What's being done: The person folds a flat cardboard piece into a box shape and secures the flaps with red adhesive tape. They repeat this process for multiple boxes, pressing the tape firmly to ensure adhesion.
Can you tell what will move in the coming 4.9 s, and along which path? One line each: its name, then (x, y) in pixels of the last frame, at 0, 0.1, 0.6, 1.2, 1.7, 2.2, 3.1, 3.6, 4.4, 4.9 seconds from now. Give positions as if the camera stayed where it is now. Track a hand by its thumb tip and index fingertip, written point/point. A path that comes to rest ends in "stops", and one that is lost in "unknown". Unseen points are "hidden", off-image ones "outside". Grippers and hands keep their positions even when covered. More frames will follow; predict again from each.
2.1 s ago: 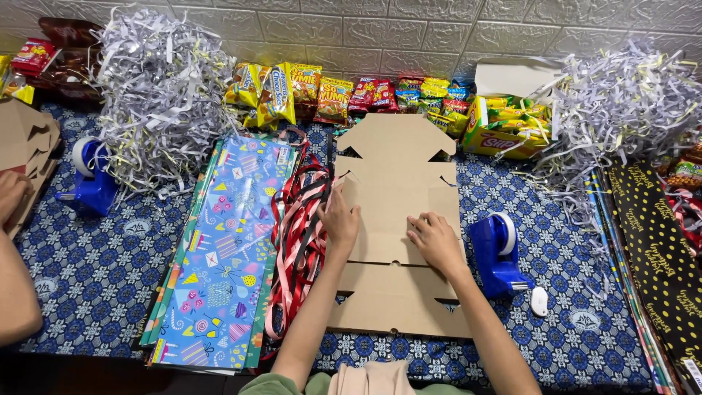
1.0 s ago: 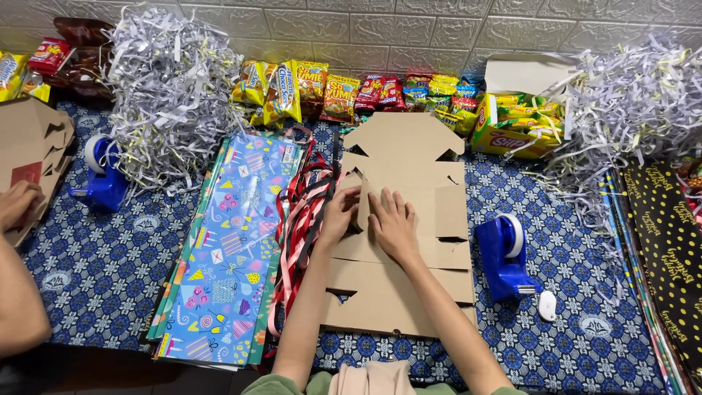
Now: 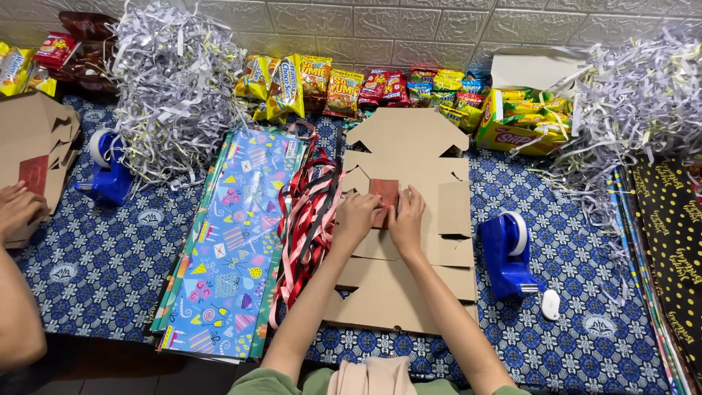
left hand: (380, 211)/(379, 207) (382, 211)/(380, 206) (380, 241)/(376, 218) (369, 239)/(372, 224) (370, 244)/(373, 224) (370, 244)/(371, 223) (390, 255)/(375, 228) (390, 255)/(375, 228) (395, 258)/(374, 228) (393, 262)/(374, 230)
right hand: (392, 208)/(398, 192) (392, 209)/(400, 188) (395, 212)/(383, 193) (365, 214)/(370, 192) (355, 206)/(371, 184) (356, 199)/(367, 180) (373, 191)/(365, 182) (374, 200)/(365, 189) (377, 215)/(365, 202) (382, 229)/(366, 218)

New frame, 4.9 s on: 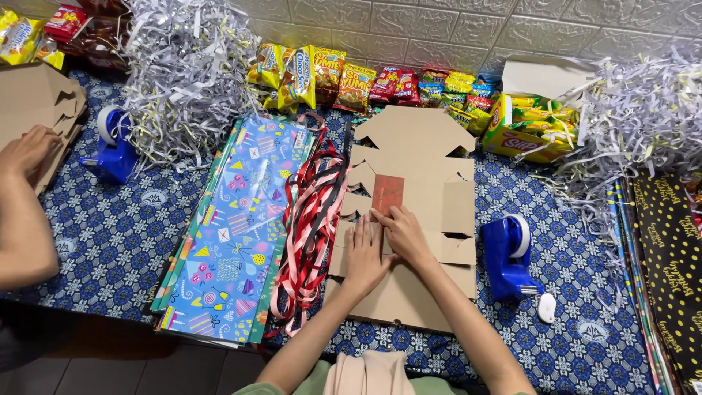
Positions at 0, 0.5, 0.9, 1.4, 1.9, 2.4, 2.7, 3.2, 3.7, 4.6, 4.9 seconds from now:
left hand: (397, 257)/(380, 224) (396, 259)/(381, 228) (400, 261)/(380, 232) (398, 256)/(381, 229) (393, 254)/(381, 225) (395, 251)/(382, 224) (395, 250)/(380, 224) (394, 251)/(380, 223) (394, 251)/(380, 223) (394, 252)/(380, 219) (394, 254)/(365, 218)
right hand: (388, 225)/(372, 212) (388, 227)/(371, 216) (390, 225)/(371, 222) (388, 226)/(371, 220) (381, 219)/(371, 210) (376, 199)/(372, 193) (374, 203)/(373, 190) (374, 197)/(389, 200) (378, 181)/(384, 185) (395, 193)/(408, 180) (376, 204)/(383, 184)

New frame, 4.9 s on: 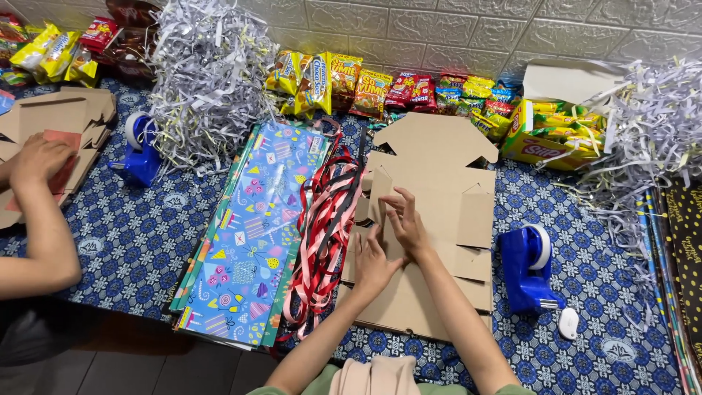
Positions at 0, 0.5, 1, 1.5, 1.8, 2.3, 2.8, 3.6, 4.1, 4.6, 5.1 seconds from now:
flat brown cardboard box blank with red underside: (431, 194) (430, 195) (430, 191) (431, 189) (434, 186) (422, 237) (423, 236) (420, 234) (425, 227) (420, 231) (430, 224)
left hand: (408, 260)/(378, 223) (391, 235)/(390, 222) (387, 233)/(386, 210) (386, 234)/(383, 212) (383, 246)/(380, 223) (366, 253)/(357, 250) (440, 226)/(441, 206) (428, 220)/(420, 195) (442, 233)/(442, 207) (435, 238)/(435, 210) (446, 260)/(448, 227)
right hand: (390, 209)/(397, 189) (410, 210)/(412, 199) (481, 224)/(507, 208) (493, 220)/(525, 210) (499, 231)/(524, 223) (483, 275)/(493, 248) (465, 269)/(476, 252) (477, 229)/(491, 219) (479, 209)/(487, 203) (478, 218)/(478, 208) (491, 214)/(486, 201)

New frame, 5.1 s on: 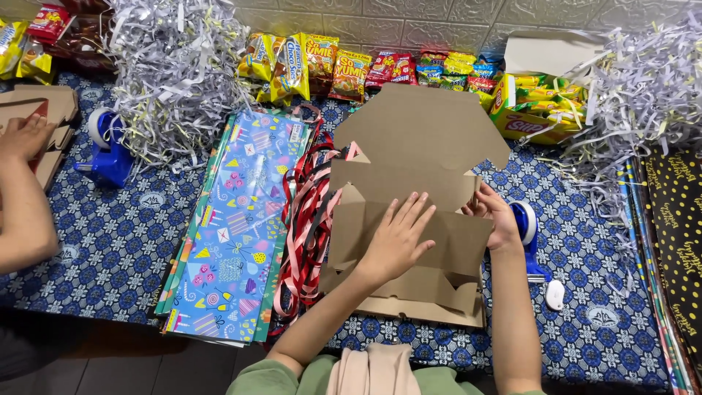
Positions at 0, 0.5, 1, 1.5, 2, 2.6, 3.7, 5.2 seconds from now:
left hand: (434, 242)/(434, 208) (429, 218)/(426, 196) (431, 216)/(435, 195) (432, 216)/(432, 199) (414, 204)/(415, 179) (430, 214)/(430, 188) stops
right hand: (476, 192)/(471, 179) (459, 186)/(464, 177) (453, 192)/(456, 187) (436, 191)/(434, 183) (429, 198)/(429, 192) (438, 188)/(435, 181) (434, 186)/(443, 187) (435, 184)/(443, 187)

